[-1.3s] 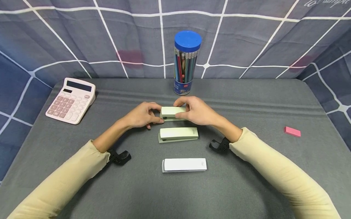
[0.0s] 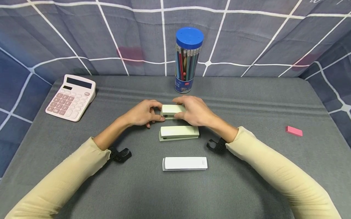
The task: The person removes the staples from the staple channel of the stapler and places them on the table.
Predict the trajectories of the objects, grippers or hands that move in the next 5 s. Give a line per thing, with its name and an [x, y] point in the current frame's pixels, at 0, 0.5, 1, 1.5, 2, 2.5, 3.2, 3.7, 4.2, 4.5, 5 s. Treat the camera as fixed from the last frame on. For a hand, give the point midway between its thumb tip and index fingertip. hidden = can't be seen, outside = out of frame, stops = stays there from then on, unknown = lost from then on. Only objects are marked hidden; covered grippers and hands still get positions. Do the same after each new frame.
light green stapler: [178, 111] [178, 111] [177, 111] [178, 112] [180, 114] [186, 114] stops
right hand: [171, 110] [171, 111] [171, 112] [177, 107] [194, 101] [215, 108] [217, 111] [200, 102] [173, 114] [173, 116] [171, 117]

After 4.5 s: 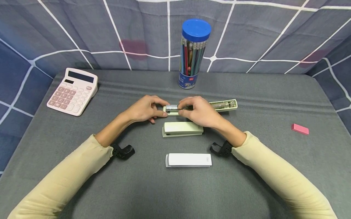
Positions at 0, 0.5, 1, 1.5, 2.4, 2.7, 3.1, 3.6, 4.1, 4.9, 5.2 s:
silver strip of staples: [172, 106] [172, 106] [172, 107] [170, 107] [169, 107] [169, 107] [170, 107] [172, 107] [174, 106] [179, 106] [189, 105]
right hand: [177, 112] [175, 113] [175, 112] [172, 108] [168, 107] [165, 108] [167, 106] [168, 107] [170, 106] [177, 105] [186, 104]

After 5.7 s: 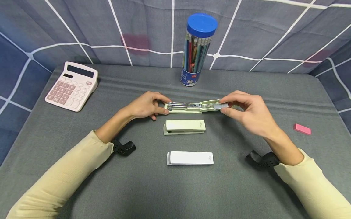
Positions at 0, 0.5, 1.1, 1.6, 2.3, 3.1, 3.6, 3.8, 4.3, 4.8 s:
silver strip of staples: [221, 106] [244, 112] [246, 114] stops
left hand: [169, 108] [168, 108] [169, 108] [168, 108] [168, 108] [168, 107] [167, 108] [164, 111] [165, 130] [166, 130]
right hand: [221, 107] [245, 111] [247, 113] [247, 114] [249, 114] [220, 125] [198, 127] [197, 126] [196, 127] [188, 125]

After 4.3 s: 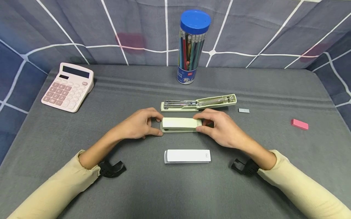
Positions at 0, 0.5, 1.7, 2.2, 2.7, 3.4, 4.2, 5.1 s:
light green stapler: [181, 124] [182, 124] [181, 124] [181, 124] [181, 124] [181, 125] [183, 126] [191, 126]
right hand: [193, 125] [184, 123] [171, 126] [171, 126] [172, 126] [180, 122] [196, 120] [220, 123]

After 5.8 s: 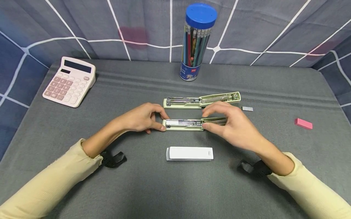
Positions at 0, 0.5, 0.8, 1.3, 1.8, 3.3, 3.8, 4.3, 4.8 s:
silver strip of staples: [172, 122] [172, 122] [172, 122] [172, 122] [172, 122] [172, 121] [173, 122] [176, 117] [191, 120]
right hand: [202, 122] [179, 129] [178, 129] [178, 130] [178, 130] [169, 123] [170, 124] [171, 117] [184, 122]

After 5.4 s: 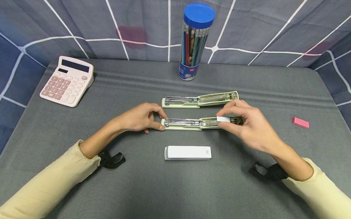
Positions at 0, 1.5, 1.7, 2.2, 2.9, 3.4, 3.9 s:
silver strip of staples: [223, 119] [249, 122] stops
left hand: [164, 125] [164, 125] [163, 126] [164, 126] [164, 125] [160, 124] [169, 155]
right hand: [217, 122] [246, 123] [246, 123] [247, 120] [205, 152] [198, 156] [198, 155]

